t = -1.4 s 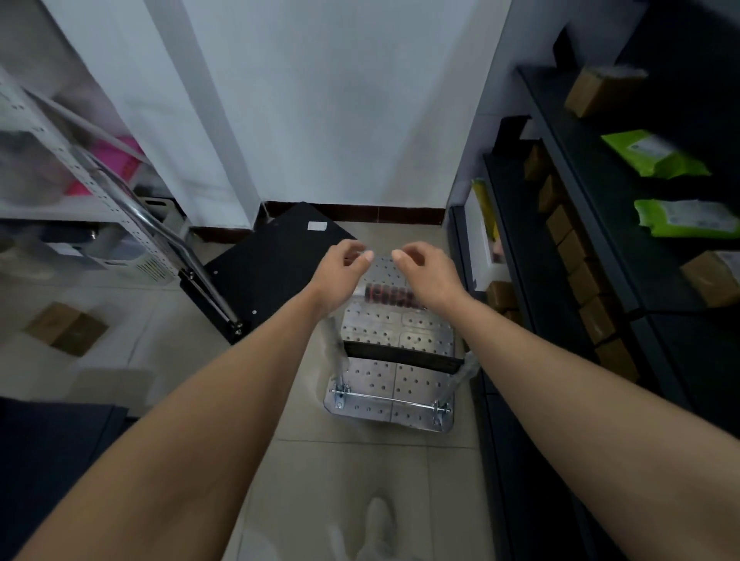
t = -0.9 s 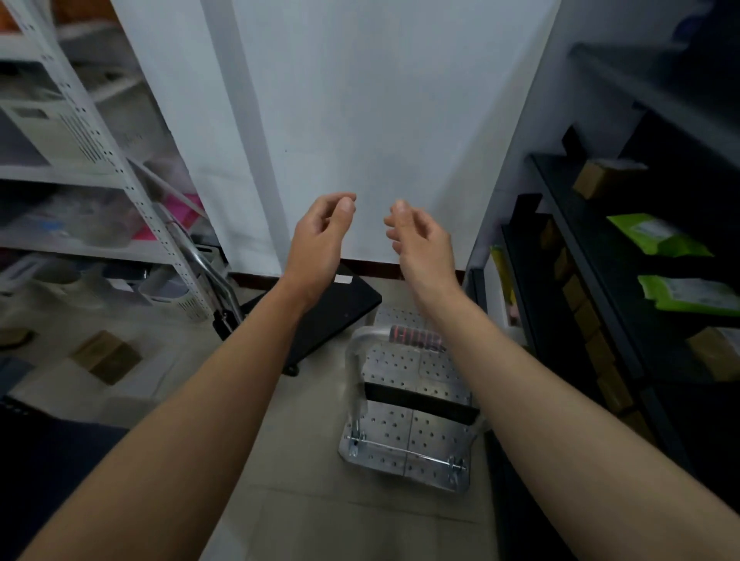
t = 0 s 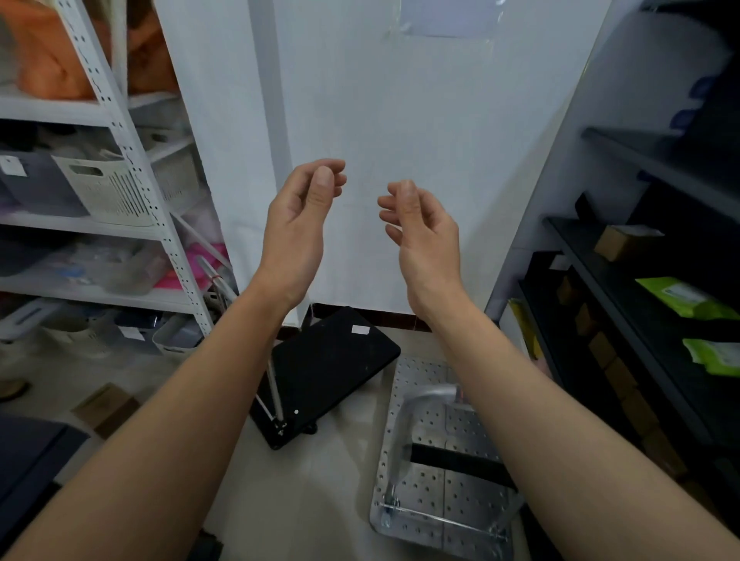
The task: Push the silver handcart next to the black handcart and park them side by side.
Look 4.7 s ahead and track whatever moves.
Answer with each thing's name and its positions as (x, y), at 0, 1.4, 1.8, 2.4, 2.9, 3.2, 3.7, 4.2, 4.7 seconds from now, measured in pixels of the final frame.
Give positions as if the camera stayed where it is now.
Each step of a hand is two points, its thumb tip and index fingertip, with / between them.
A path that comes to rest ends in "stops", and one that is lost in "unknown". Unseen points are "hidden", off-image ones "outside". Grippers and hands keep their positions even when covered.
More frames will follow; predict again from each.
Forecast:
black handcart: (318, 370) (318, 370) (318, 370) (298, 344) (301, 347) (304, 350) (306, 369) (310, 387) (309, 402)
left hand: (325, 171)/(346, 168) (183, 199)/(198, 203) (195, 228)/(199, 229) (213, 281)/(217, 269) (219, 288)/(222, 279) (230, 292)/(233, 284) (234, 316)/(237, 311) (245, 345)/(245, 338) (256, 362)/(252, 355)
right hand: (403, 182)/(385, 189) (232, 190)/(230, 193) (219, 222)/(222, 223) (215, 275)/(219, 281) (224, 289)/(225, 294) (235, 297)/(234, 300) (249, 325)/(250, 325) (263, 349)/(260, 350) (277, 357)/(283, 353)

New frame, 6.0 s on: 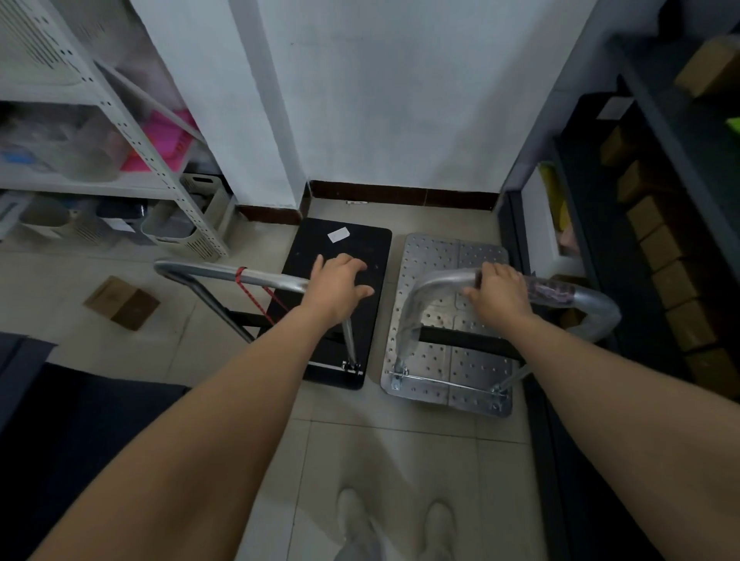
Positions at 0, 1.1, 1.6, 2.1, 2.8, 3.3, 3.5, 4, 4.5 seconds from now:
silver handcart: (454, 324) (533, 338) (547, 325) (536, 295) (524, 250) (508, 225) (506, 218) (500, 225) (456, 256)
left hand: (371, 283)/(364, 259) (538, 328)/(521, 323) (551, 307)/(533, 305) (538, 264)/(525, 268) (525, 219)/(514, 224) (508, 196)/(500, 202) (506, 193)/(495, 192) (465, 176)/(457, 163) (311, 252)/(302, 237)
right hand: (465, 286)/(479, 271) (549, 330)/(568, 318) (577, 309)/(579, 308) (572, 266)/(570, 268) (550, 225)/(550, 225) (537, 207)/(531, 201) (525, 197)/(521, 197) (483, 179)/(482, 171) (361, 238)/(361, 220)

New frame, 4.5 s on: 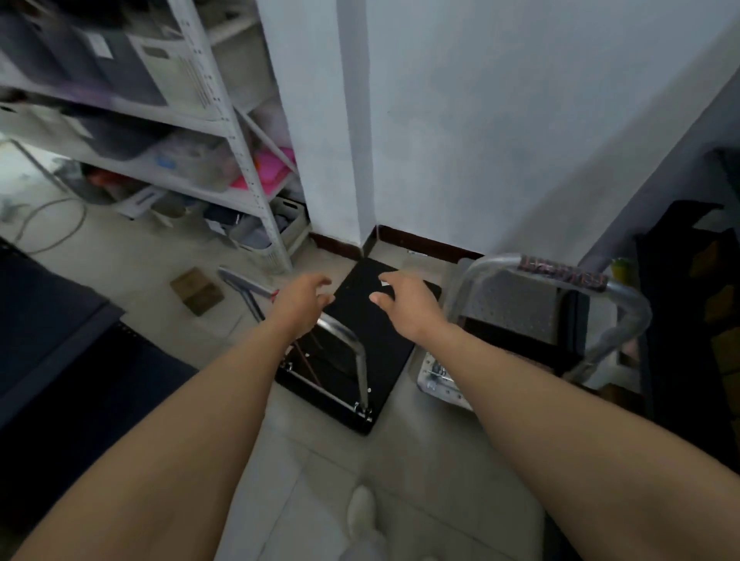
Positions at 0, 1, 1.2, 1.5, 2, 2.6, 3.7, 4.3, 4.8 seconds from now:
silver handcart: (511, 326) (511, 326) (511, 326) (511, 326) (483, 311) (489, 314) (486, 321) (482, 330) (482, 339)
black handcart: (353, 341) (344, 330) (351, 320) (360, 310) (374, 297) (384, 288) (389, 289) (384, 294) (380, 302)
left hand: (330, 293)/(328, 279) (280, 291)/(279, 290) (293, 277)/(295, 275) (314, 264)/(314, 262) (338, 251)/(339, 247) (380, 244)/(381, 242) (384, 243)/(384, 244) (377, 252)/(380, 252) (366, 259)/(377, 264)
right hand: (372, 293)/(380, 276) (302, 297)/(305, 292) (320, 283)/(323, 280) (382, 254)/(390, 251) (479, 240)/(491, 226) (500, 249)/(506, 234) (503, 283)/(497, 276) (502, 305)/(497, 296) (491, 314)/(486, 305)

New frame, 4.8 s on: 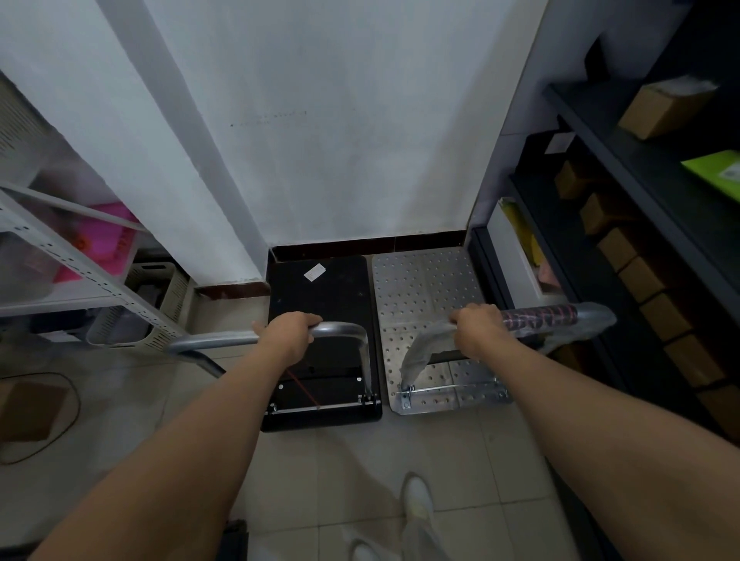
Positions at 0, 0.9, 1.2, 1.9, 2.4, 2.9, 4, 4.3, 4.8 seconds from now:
silver handcart: (437, 330) (434, 327) (434, 327) (434, 327) (434, 327) (454, 331) (442, 325) (436, 322) (431, 314)
black handcart: (321, 339) (311, 336) (311, 333) (317, 326) (322, 325) (322, 325) (319, 320) (315, 318) (322, 316)
left hand: (305, 331)/(320, 329) (250, 331)/(257, 337) (261, 318)/(265, 322) (284, 313)/(278, 284) (419, 308)/(418, 283) (482, 323)/(487, 318) (306, 311)/(313, 291) (289, 309)/(298, 297) (329, 301)/(333, 294)
right hand: (468, 332)/(454, 321) (322, 331)/(310, 322) (328, 316)/(316, 314) (352, 300)/(350, 279) (469, 314)/(467, 294) (551, 322)/(536, 315) (476, 300)/(458, 296) (465, 290)/(449, 281) (452, 288)/(434, 281)

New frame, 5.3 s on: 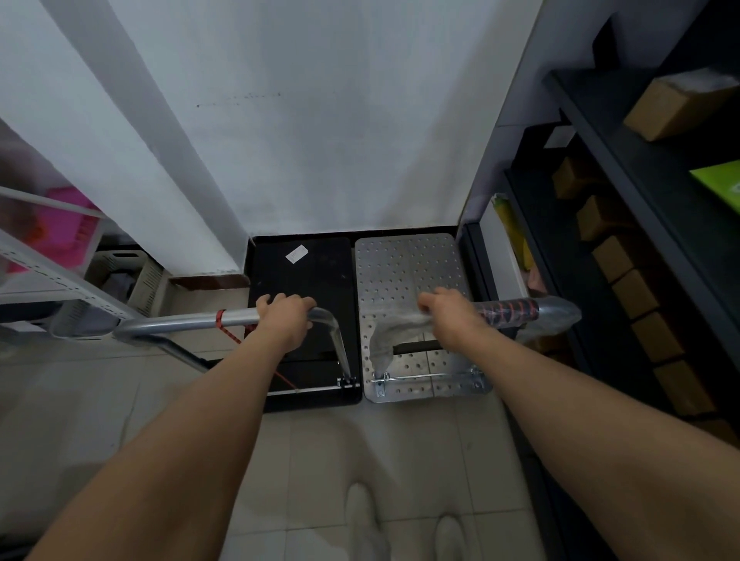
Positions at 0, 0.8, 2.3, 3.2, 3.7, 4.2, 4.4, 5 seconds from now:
left hand: (306, 315)/(314, 307) (307, 305)/(317, 295) (312, 295)/(315, 287) (310, 296)/(313, 286) (311, 294)/(314, 281) (310, 298)/(310, 269) (298, 298)/(298, 269) (306, 293)/(295, 286)
right hand: (444, 321)/(422, 308) (444, 307)/(420, 294) (444, 302)/(418, 299) (440, 303)/(418, 295) (432, 304)/(412, 281) (409, 301)/(395, 271) (394, 303)/(384, 270) (360, 301)/(355, 274)

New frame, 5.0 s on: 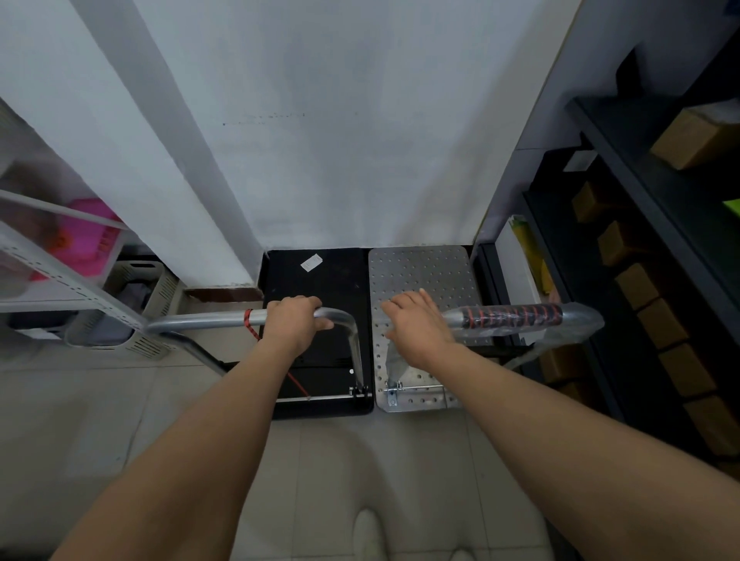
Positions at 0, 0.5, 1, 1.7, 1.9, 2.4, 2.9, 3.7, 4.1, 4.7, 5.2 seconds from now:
black handcart: (314, 329) (313, 329) (312, 328) (304, 331) (303, 332) (304, 335) (308, 331) (300, 331) (296, 331) (305, 331) (308, 331)
left hand: (330, 315)/(319, 307) (334, 310)/(319, 302) (334, 319)/(318, 301) (311, 316)/(296, 282) (296, 313)/(284, 285) (297, 317)/(291, 322) (298, 306)/(289, 317) (293, 317)/(282, 289) (279, 313)/(276, 298) (291, 310)/(289, 302) (295, 312)/(293, 306)
right hand: (386, 326)/(381, 298) (382, 327)/(379, 301) (368, 327)/(368, 302) (354, 325)/(355, 299) (353, 321)/(355, 292) (359, 322)/(362, 297) (378, 322)/(379, 298) (362, 319)/(363, 295) (369, 320)/(369, 298) (457, 331)/(445, 317) (453, 330)/(440, 318)

